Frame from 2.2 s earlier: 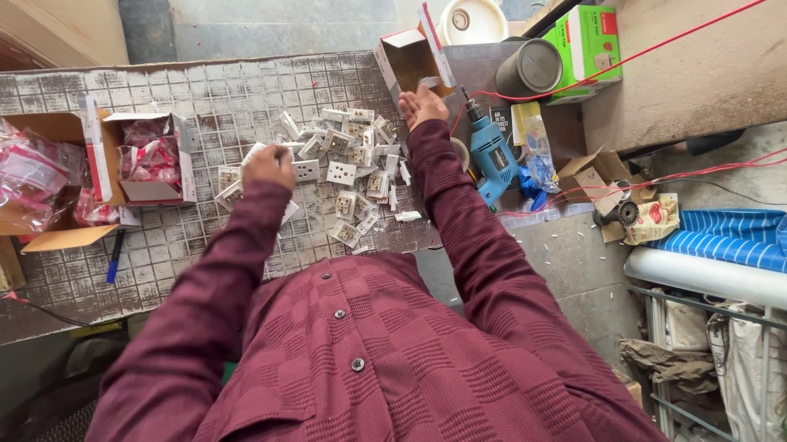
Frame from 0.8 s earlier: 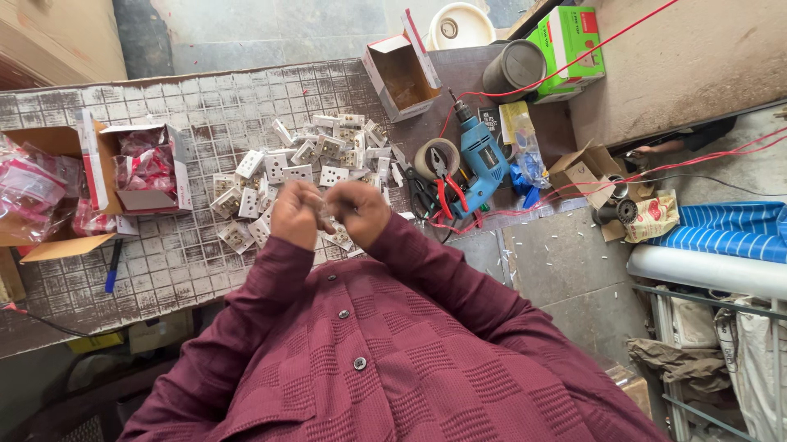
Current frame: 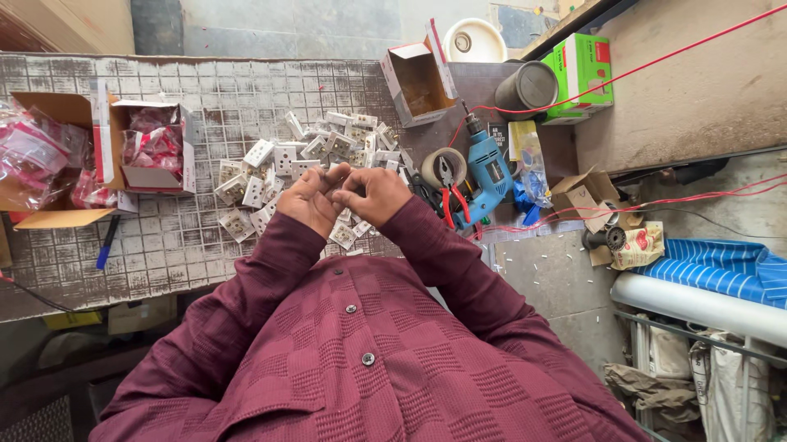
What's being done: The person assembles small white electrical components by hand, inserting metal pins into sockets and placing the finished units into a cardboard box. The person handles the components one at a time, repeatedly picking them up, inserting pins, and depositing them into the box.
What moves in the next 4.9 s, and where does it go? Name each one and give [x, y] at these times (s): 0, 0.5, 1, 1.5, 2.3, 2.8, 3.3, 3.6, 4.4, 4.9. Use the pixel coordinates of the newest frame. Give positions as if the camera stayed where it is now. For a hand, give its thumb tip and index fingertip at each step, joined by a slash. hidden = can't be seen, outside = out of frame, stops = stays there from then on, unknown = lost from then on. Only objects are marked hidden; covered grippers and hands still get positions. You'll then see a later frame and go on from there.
small clear plastic packet: [332, 193] [337, 186] [343, 180] [335, 182] [421, 87] hidden hidden hidden hidden hidden
small clear plastic packet: hidden hidden hidden hidden hidden hidden [322, 124] [355, 156] [361, 175] [365, 160]
white electrical socket: [294, 125] [294, 125] [294, 125] [294, 125] [294, 125] [297, 109] [295, 92] stops
left hand: [310, 168]/[321, 172] [314, 165]/[324, 168] [319, 168]/[322, 169] [322, 172]/[324, 173] [323, 205]/[321, 198] [325, 208]/[323, 202] [303, 156]/[306, 150] [349, 155]/[348, 150] [355, 172]/[354, 176] [359, 161]/[356, 159]
right hand: [342, 197]/[347, 199] [347, 187]/[352, 185] [347, 182]/[352, 177] [345, 183]/[342, 177] [428, 80]/[433, 69] [306, 118]/[307, 104] [318, 118]/[316, 120] [362, 154]/[360, 156] [364, 172]/[364, 172] [371, 167]/[370, 151]

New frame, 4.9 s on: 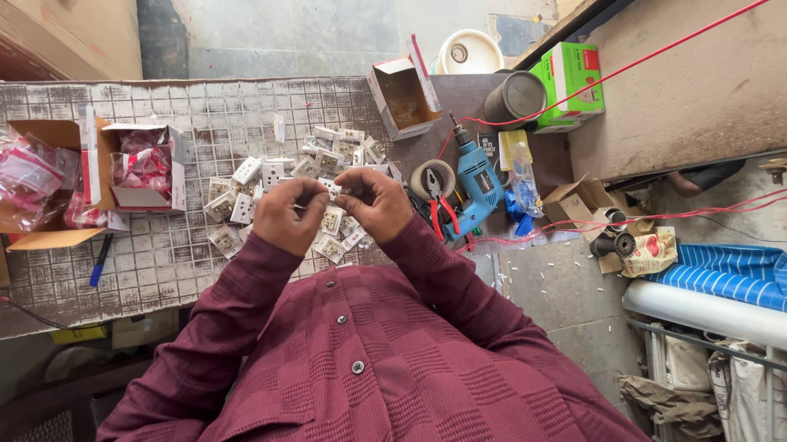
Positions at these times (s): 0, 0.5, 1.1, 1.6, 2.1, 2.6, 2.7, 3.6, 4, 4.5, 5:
small clear plastic packet: [333, 194] [333, 192] [333, 191] [334, 200] [326, 201] [332, 205] [331, 199] [313, 199] [304, 213] [289, 211] [277, 219]
left hand: [326, 195]/[324, 193] [328, 195]/[327, 195] [326, 195]/[327, 195] [327, 202]/[329, 203] [316, 199]/[323, 206] [319, 196]/[329, 204] [327, 202]/[325, 199] [313, 203]/[309, 204] [294, 204]/[295, 211] [295, 206]/[294, 209] [277, 206]/[276, 207]
right hand: [339, 200]/[338, 185] [337, 199]/[336, 192] [338, 199]/[334, 181] [338, 207]/[331, 190] [337, 214]/[325, 196] [343, 202]/[338, 196] [338, 196]/[340, 189] [319, 199]/[314, 196] [310, 213]/[301, 204] [301, 207]/[297, 197] [292, 214]/[291, 211]

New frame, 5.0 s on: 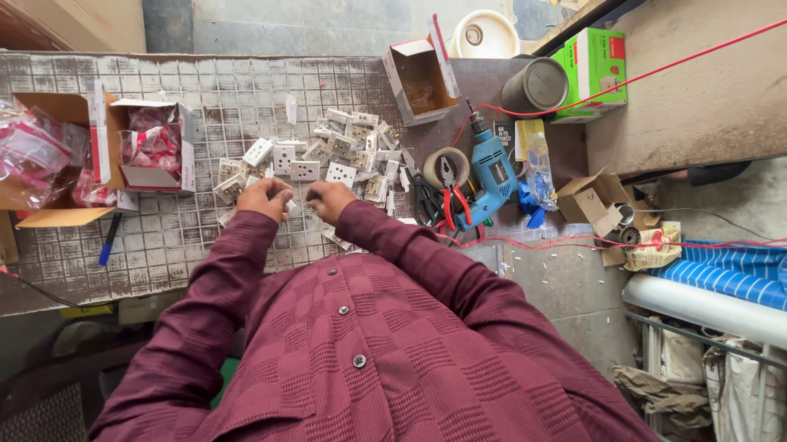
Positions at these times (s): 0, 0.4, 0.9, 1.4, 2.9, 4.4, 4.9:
small clear plastic packet: [289, 204] [314, 179] hidden hidden hidden hidden hidden
small clear plastic packet: hidden hidden hidden [309, 129] [356, 209] [349, 209] [342, 194]
left hand: [290, 191]/[288, 192] [318, 189]/[314, 160] [340, 116]/[325, 109] [311, 112]/[313, 114] [354, 204]/[350, 207] [340, 204]/[343, 205] [339, 194]/[341, 192]
right hand: [306, 199]/[304, 197] [323, 177]/[321, 177] [353, 114]/[350, 106] [337, 129]/[334, 118] [358, 206]/[356, 201] [360, 210]/[359, 207] [352, 200]/[348, 201]

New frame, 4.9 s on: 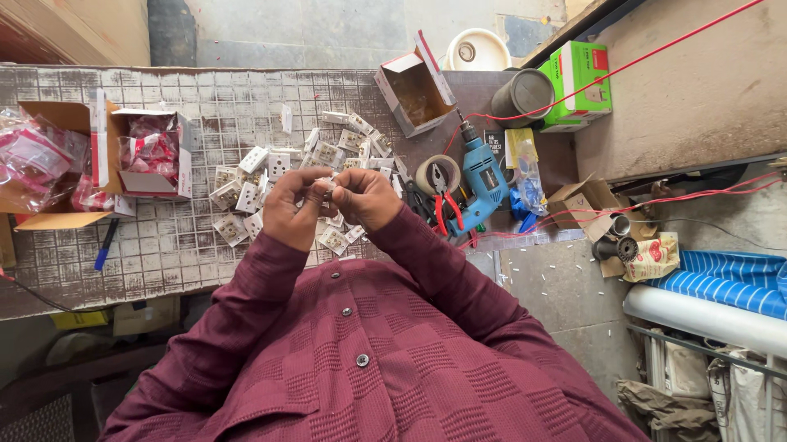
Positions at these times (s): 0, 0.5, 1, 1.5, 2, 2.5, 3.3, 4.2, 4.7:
small clear plastic packet: [328, 184] [323, 178] [256, 187] [315, 202] [332, 189] [333, 190] [342, 187] [336, 197] [328, 189]
left hand: [324, 182]/[326, 182] [316, 181]/[314, 188] [245, 174]/[247, 183] [301, 198]/[305, 196] [326, 190]/[325, 185] [335, 196]/[329, 192] [337, 192]/[333, 188] [317, 198]/[318, 197] [321, 193]/[322, 190]
right hand: [339, 190]/[335, 192] [328, 187]/[328, 182] [318, 200]/[311, 197] [351, 166]/[326, 180] [344, 200]/[341, 183] [342, 190]/[337, 191] [347, 189]/[344, 191] [343, 202]/[340, 197] [336, 191]/[337, 191]

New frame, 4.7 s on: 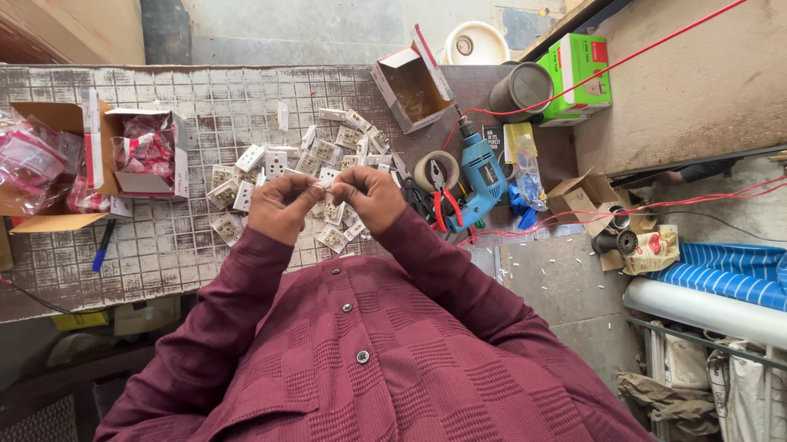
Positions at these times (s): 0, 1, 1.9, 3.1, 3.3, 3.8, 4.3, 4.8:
small clear plastic packet: [326, 187] [315, 186] [310, 189] [314, 189] [309, 197] hidden hidden hidden
small clear plastic packet: hidden hidden hidden hidden hidden hidden [387, 162] [354, 185]
left hand: [318, 191]/[319, 188] [309, 185]/[310, 181] [312, 199]/[311, 190] [308, 189]/[309, 184] [306, 177]/[311, 178] [372, 101]/[378, 107] [385, 146]/[390, 153] [350, 183]/[348, 185]
right hand: [334, 188]/[334, 188] [319, 189]/[322, 186] [318, 189]/[321, 194] [316, 185]/[316, 189] [311, 193]/[312, 193] [371, 192]/[371, 188] [400, 182]/[405, 163] [362, 192]/[361, 179]

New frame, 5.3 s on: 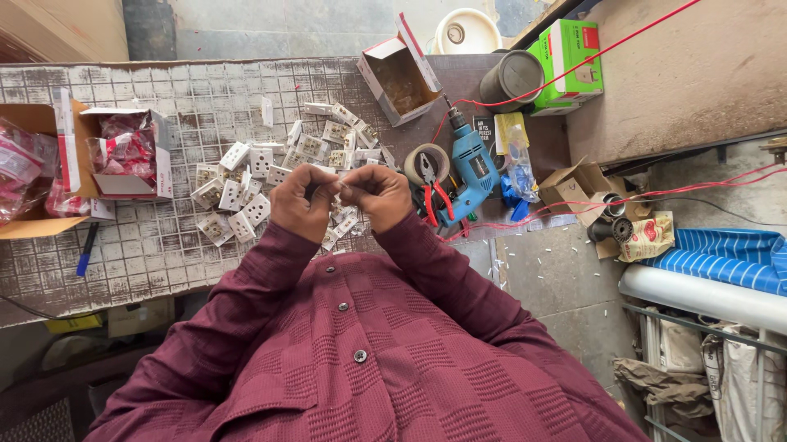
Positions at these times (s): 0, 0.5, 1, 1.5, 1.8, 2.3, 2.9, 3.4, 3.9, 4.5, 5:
small clear plastic packet: [338, 187] [337, 191] [331, 181] [327, 180] [326, 181] [260, 161] [290, 171] hidden hidden hidden hidden
small clear plastic packet: hidden hidden hidden hidden hidden hidden hidden hidden [300, 164] [318, 189] [313, 189]
left hand: [333, 182]/[330, 182] [331, 185]/[329, 188] [325, 175]/[327, 171] [321, 175]/[327, 177] [319, 181]/[323, 181] [252, 167]/[257, 167] [287, 166]/[289, 167] [251, 131]/[236, 128] [297, 169]/[296, 169] [307, 186]/[314, 187] [311, 189]/[319, 203]
right hand: [345, 191]/[346, 183] [347, 199]/[351, 195] [335, 177]/[341, 172] [334, 181]/[336, 177] [330, 184]/[334, 176] [322, 199]/[308, 195] [327, 154]/[324, 153] [353, 133]/[349, 130] [312, 165]/[308, 160] [327, 182]/[325, 184] [323, 191]/[320, 191]

